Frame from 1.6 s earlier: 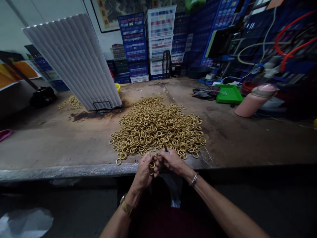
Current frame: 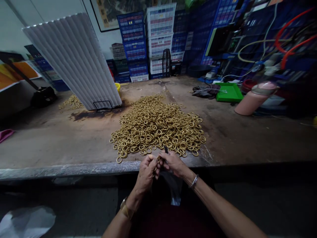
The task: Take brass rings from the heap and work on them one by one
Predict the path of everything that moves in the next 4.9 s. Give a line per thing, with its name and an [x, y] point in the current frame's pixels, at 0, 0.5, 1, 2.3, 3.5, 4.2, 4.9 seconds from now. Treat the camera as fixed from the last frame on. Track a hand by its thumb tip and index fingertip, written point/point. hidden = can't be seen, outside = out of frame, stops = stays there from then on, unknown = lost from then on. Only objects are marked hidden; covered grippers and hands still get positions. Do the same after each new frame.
small dark hand tool: [165, 150] [161, 160] [155, 151] [168, 154] [166, 155] [160, 165] [159, 154]
brass ring: [158, 160] [157, 160] [160, 186] hidden hidden hidden hidden
left hand: [157, 158]/[158, 163] [157, 158]/[156, 161] [166, 189]/[166, 188] [158, 164]/[162, 160] [159, 164]/[161, 165] [156, 161]/[157, 165] [157, 168]/[159, 172]
right hand: [159, 154]/[161, 160] [161, 162]/[160, 165] [154, 151]/[153, 150] [163, 163]/[165, 165] [160, 157]/[162, 162] [161, 168]/[159, 170] [160, 157]/[158, 155]

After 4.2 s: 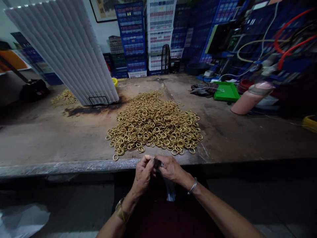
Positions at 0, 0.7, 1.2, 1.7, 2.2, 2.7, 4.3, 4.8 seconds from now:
small dark hand tool: [158, 163] [156, 151] [152, 143] [156, 143] [162, 150] [162, 152] [146, 143] hidden
brass ring: [154, 161] [155, 164] [146, 165] hidden hidden hidden hidden hidden
brass ring: hidden hidden hidden [153, 147] [154, 152] [154, 154] hidden hidden
left hand: [153, 159]/[154, 163] [154, 166]/[156, 170] [144, 159]/[148, 161] [148, 153]/[148, 154] [153, 150]/[153, 156] [154, 153]/[155, 160] [140, 158]/[139, 157] unknown
right hand: [158, 165]/[156, 168] [158, 155]/[155, 152] [154, 147]/[154, 142] [156, 146]/[155, 143] [157, 150]/[156, 151] [155, 151]/[157, 155] [149, 149]/[151, 144] unknown

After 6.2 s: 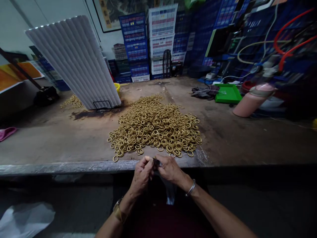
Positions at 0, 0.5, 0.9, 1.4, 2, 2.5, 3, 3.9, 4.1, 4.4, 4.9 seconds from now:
small dark hand tool: [157, 163] [154, 154] [142, 148] [149, 150] [156, 153] [158, 153] [153, 160] [148, 148] [154, 153] [159, 156] [159, 156]
brass ring: [153, 161] [153, 170] [139, 171] hidden hidden hidden hidden hidden hidden hidden hidden
brass ring: hidden hidden hidden [145, 153] [148, 155] [149, 158] [149, 160] [138, 168] hidden hidden hidden
left hand: [152, 160]/[154, 165] [151, 170]/[153, 177] [138, 166]/[142, 167] [141, 152]/[142, 151] [150, 156]/[151, 159] [148, 157]/[149, 163] [148, 160]/[148, 166] [139, 159]/[141, 163] [144, 156]/[145, 157] [151, 156]/[152, 160] [150, 158]/[151, 163]
right hand: [160, 166]/[156, 166] [154, 157]/[152, 154] [143, 150]/[144, 149] [149, 152]/[148, 150] [149, 151]/[151, 156] [152, 153]/[151, 157] [155, 161]/[152, 160] [150, 152]/[151, 149] [153, 155]/[153, 153] [153, 155]/[153, 157] [153, 155]/[153, 158]

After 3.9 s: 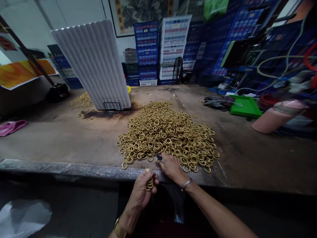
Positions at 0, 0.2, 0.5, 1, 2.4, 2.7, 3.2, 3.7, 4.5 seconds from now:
small dark hand tool: [159, 157] [166, 164] [173, 169] [173, 168] [154, 157] [162, 166] [167, 169] [174, 169] [168, 173]
brass ring: hidden [162, 166] [164, 170] [165, 171] [148, 182] hidden hidden hidden hidden
brass ring: hidden hidden hidden hidden hidden [157, 171] [163, 174] [166, 173] [161, 174]
left hand: [153, 171]/[154, 175] [158, 167]/[158, 168] [166, 169]/[167, 173] [165, 170]/[166, 176] [147, 170]/[148, 172] [153, 166]/[154, 170] [164, 170]/[164, 177] [167, 171]/[167, 178] [161, 170]/[159, 174]
right hand: [161, 161]/[162, 159] [165, 166]/[165, 164] [167, 166]/[166, 169] [167, 167]/[166, 170] [156, 160]/[157, 158] [161, 168]/[161, 166] [165, 171]/[165, 171] [168, 167]/[167, 173] [167, 170]/[164, 170]

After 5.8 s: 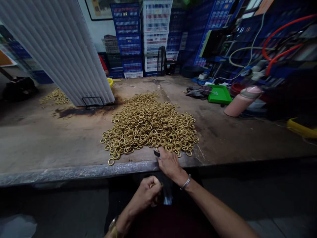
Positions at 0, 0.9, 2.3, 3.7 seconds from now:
small dark hand tool: [157, 153] [159, 156] [156, 164] [161, 157]
left hand: [161, 183]/[158, 189] [150, 161]/[151, 162] [147, 162]/[149, 167] [152, 160]/[150, 156]
right hand: [161, 158]/[158, 153] [154, 162]/[156, 165] [154, 166]/[152, 170] [155, 158]/[156, 162]

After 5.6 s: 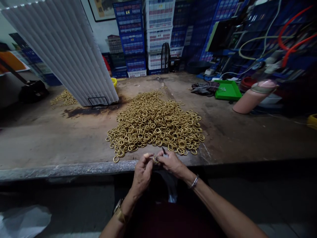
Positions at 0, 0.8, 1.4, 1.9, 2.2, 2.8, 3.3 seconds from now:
small dark hand tool: [164, 151] [162, 152] [159, 163] [165, 141] [162, 138] [171, 148] [173, 152]
brass ring: hidden hidden [169, 155] [167, 154] [165, 154] [162, 153] [165, 162]
right hand: [157, 158]/[158, 160] [156, 157]/[158, 160] [161, 166]/[158, 165] [166, 144]/[167, 141] [164, 140]/[164, 140] [164, 152]/[164, 155] [165, 159]/[165, 161]

